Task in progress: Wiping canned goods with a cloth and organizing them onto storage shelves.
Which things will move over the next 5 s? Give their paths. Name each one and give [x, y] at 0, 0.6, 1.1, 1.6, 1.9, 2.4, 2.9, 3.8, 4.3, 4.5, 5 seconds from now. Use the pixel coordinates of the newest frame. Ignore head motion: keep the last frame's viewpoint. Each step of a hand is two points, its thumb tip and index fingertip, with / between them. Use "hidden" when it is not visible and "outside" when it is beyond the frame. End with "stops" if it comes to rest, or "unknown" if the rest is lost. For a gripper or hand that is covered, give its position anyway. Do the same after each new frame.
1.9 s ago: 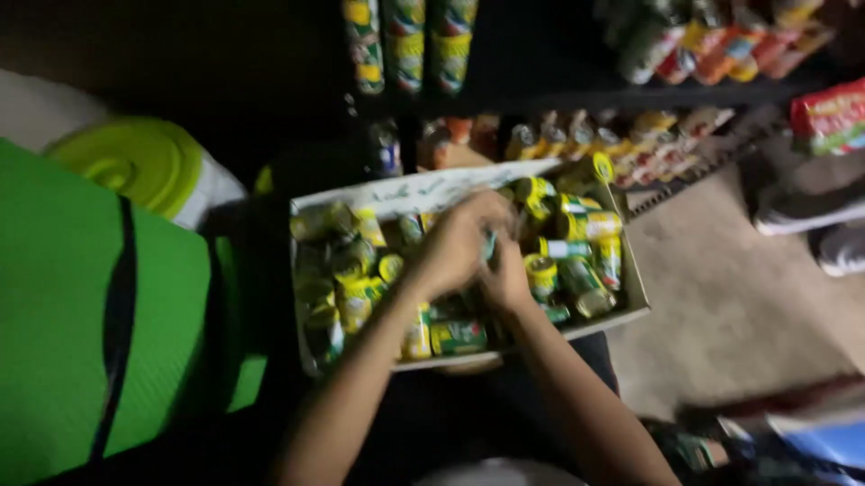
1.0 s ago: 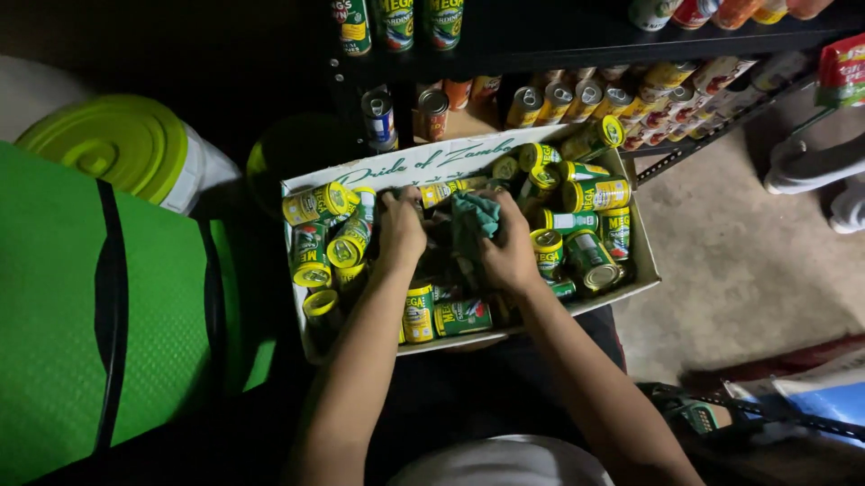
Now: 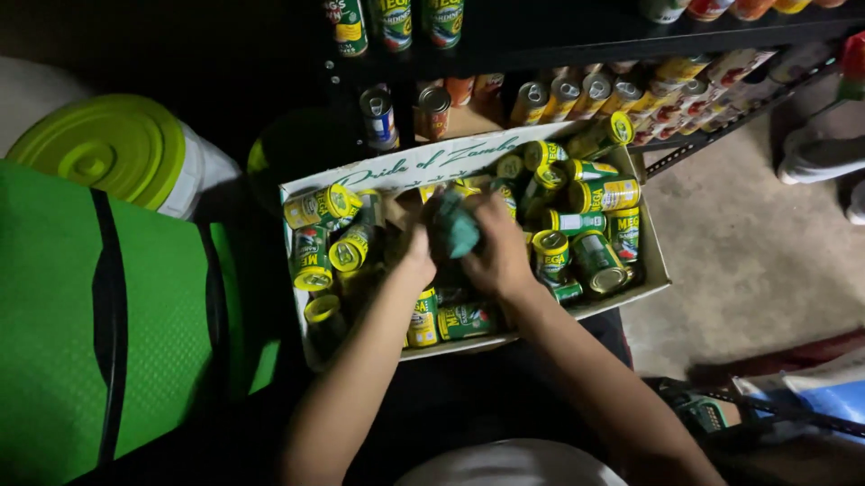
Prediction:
teal cleaning cloth: [456, 225] [461, 221] [452, 236] [440, 248] [481, 204] [478, 207] [482, 205] [481, 213] [463, 232] [473, 216] [473, 222]
green and yellow sardine can: [435, 216] [436, 218] [438, 212] [430, 228] [448, 223] [444, 219] [441, 218] [426, 189] stops
left hand: [436, 196]/[443, 218] [428, 195]/[441, 208] [426, 204]/[437, 212] [412, 175]/[438, 205] [430, 191]/[438, 199] [427, 176]/[427, 187] [424, 182]/[435, 186] [436, 179]/[438, 183] [432, 177]/[428, 184] [426, 177]/[427, 184] [434, 175]/[438, 188]
right hand: [460, 258]/[452, 212] [468, 232]/[467, 205] [464, 239]/[462, 209] [452, 246]/[449, 225] [476, 230]/[474, 193] [475, 225]/[487, 183] [484, 222]/[479, 189] [468, 216]/[477, 225] [464, 229]/[469, 208] [471, 235]/[472, 219] [469, 229]/[466, 209]

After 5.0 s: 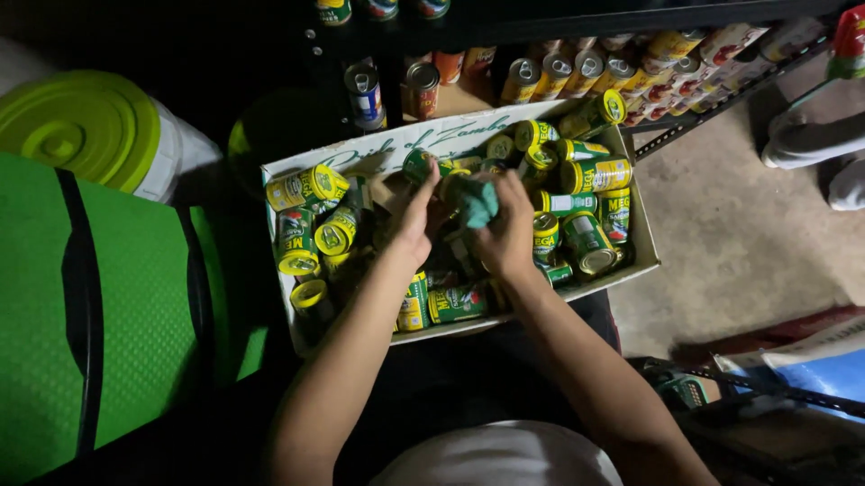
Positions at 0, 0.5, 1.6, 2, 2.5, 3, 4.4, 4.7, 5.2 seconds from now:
teal cleaning cloth: [474, 201] [474, 199] [487, 194] [466, 209] [484, 199] [475, 200] [509, 190] [537, 174] outside
green and yellow sardine can: [430, 170] [429, 168] [436, 179] [436, 183] [450, 190] [444, 186] [479, 171] [510, 148] outside
left hand: [436, 151]/[438, 166] [428, 147]/[441, 166] [452, 179]/[437, 151] [451, 191]/[448, 163] [444, 194]/[457, 168] [441, 194]/[452, 165] [485, 195]/[463, 167] [498, 182]/[492, 125] outside
right hand: [471, 208]/[468, 187] [472, 207]/[478, 198] [484, 202]/[479, 181] [459, 219]/[459, 199] [472, 201]/[477, 195] [469, 200]/[484, 204] [478, 189]/[496, 163] [503, 167]/[533, 135] outside

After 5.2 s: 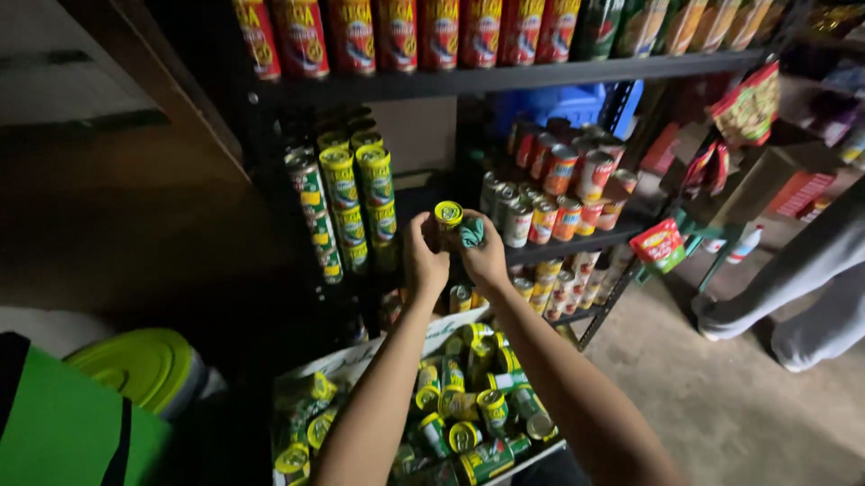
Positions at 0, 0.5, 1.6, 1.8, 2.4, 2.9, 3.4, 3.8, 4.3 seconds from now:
teal cleaning cloth: [472, 234] [480, 238] [431, 364] [403, 407] [419, 377] [435, 368] [438, 366] [427, 376] [433, 372]
green and yellow sardine can: [447, 224] [444, 246] stops
left hand: [446, 245]/[430, 214] [446, 262]/[424, 227] [394, 363]/[401, 366] [390, 358]/[402, 366] [388, 349]/[403, 359] [400, 357]/[411, 362] [398, 357]/[401, 358] [403, 359]/[404, 370] [400, 352]/[397, 365]
right hand: [449, 236]/[463, 213] [470, 250]/[473, 224] [441, 382]/[436, 349] [420, 419]/[414, 380] [419, 403]/[419, 366] [427, 395]/[428, 361] [433, 389]/[434, 353] [423, 400]/[424, 367] [429, 399]/[426, 362]

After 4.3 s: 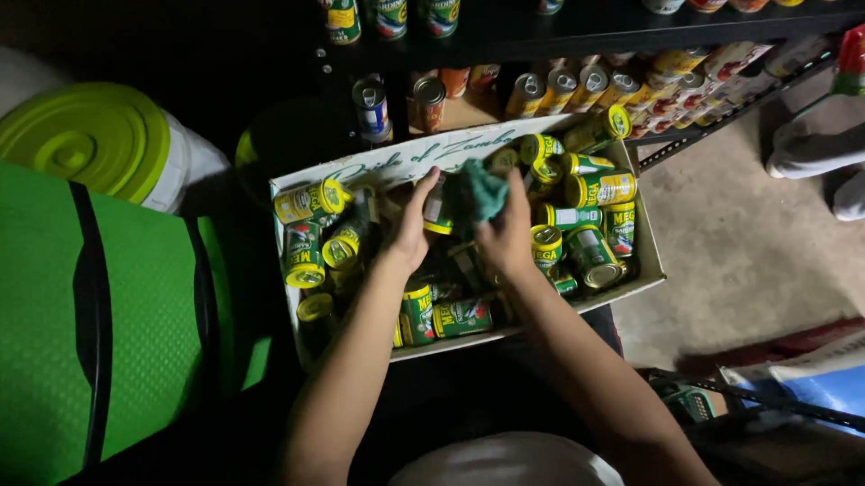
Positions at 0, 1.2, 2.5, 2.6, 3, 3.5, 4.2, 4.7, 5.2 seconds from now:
teal cleaning cloth: [481, 193] [445, 234] [466, 220] [473, 210] [475, 212] [476, 209] [468, 218] [472, 215] [475, 210]
green and yellow sardine can: [441, 205] [445, 195] [433, 177] [431, 180] [436, 181] stops
left hand: [445, 162]/[433, 173] [435, 163]/[437, 165] [426, 156]/[418, 171] [423, 157]/[425, 172] [435, 165]/[436, 164] [431, 163]/[427, 164] [427, 157]/[429, 168] [432, 154]/[400, 172] [447, 192]/[442, 164]
right hand: [469, 224]/[476, 180] [451, 254]/[451, 217] [465, 229]/[473, 221] [464, 223]/[471, 210] [465, 213]/[476, 205] [469, 213]/[486, 211] [464, 230]/[474, 211] [470, 227]/[474, 205] [465, 214]/[481, 211]

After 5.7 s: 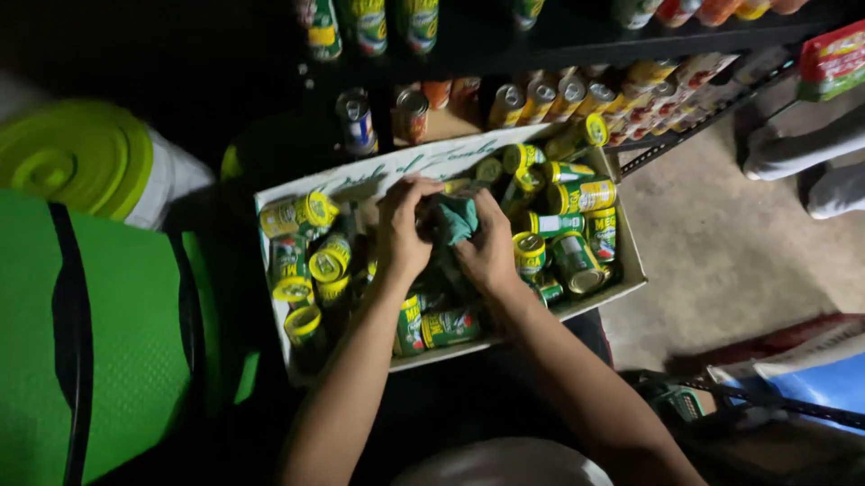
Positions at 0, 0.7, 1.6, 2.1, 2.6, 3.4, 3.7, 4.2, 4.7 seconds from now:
teal cleaning cloth: [456, 219] [471, 219] [484, 216] [537, 153] outside [592, 55] [522, 179] [462, 203] [459, 207]
green and yellow sardine can: [431, 211] [406, 183] [464, 177] [519, 118] outside outside outside outside hidden
left hand: [438, 203]/[442, 188] [424, 192]/[423, 174] [457, 200]/[453, 173] [490, 145]/[480, 121] outside [522, 46]/outside [436, 195]/[441, 156] [418, 228]/[409, 201] [418, 208]/[393, 198]
right hand: [448, 230]/[459, 215] [453, 218]/[468, 198] [466, 188]/[470, 178] [492, 151]/[516, 126] outside [556, 44]/[595, 6] [515, 158]/[506, 146] [452, 227]/[481, 184] [469, 229]/[470, 190]

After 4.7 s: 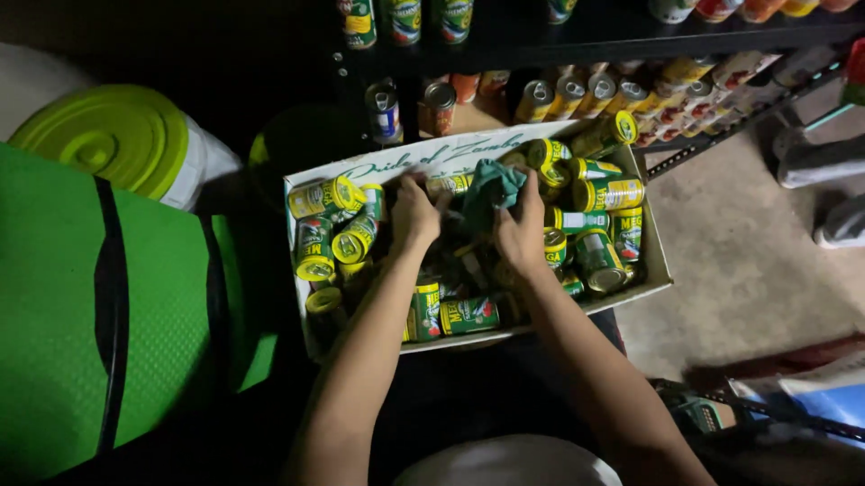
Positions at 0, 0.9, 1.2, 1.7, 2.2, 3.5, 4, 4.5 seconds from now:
teal cleaning cloth: [492, 193] [515, 179] [484, 198] [458, 218] [454, 225] [469, 220] [470, 213] [461, 224]
green and yellow sardine can: hidden [471, 169] [462, 188] [450, 191] [453, 196] stops
left hand: [447, 196]/[422, 185] [454, 177]/[454, 175] [456, 169]/[447, 176] [438, 170]/[455, 187] [443, 166]/[456, 177] [454, 164]/[458, 198] [448, 168]/[454, 174] [448, 169]/[460, 184]
right hand: [500, 215]/[503, 176] [508, 176]/[542, 155] [459, 200]/[487, 173] [473, 234]/[472, 190] [461, 239]/[463, 193] [470, 221]/[488, 198] [473, 237]/[486, 191] [463, 239]/[474, 197]

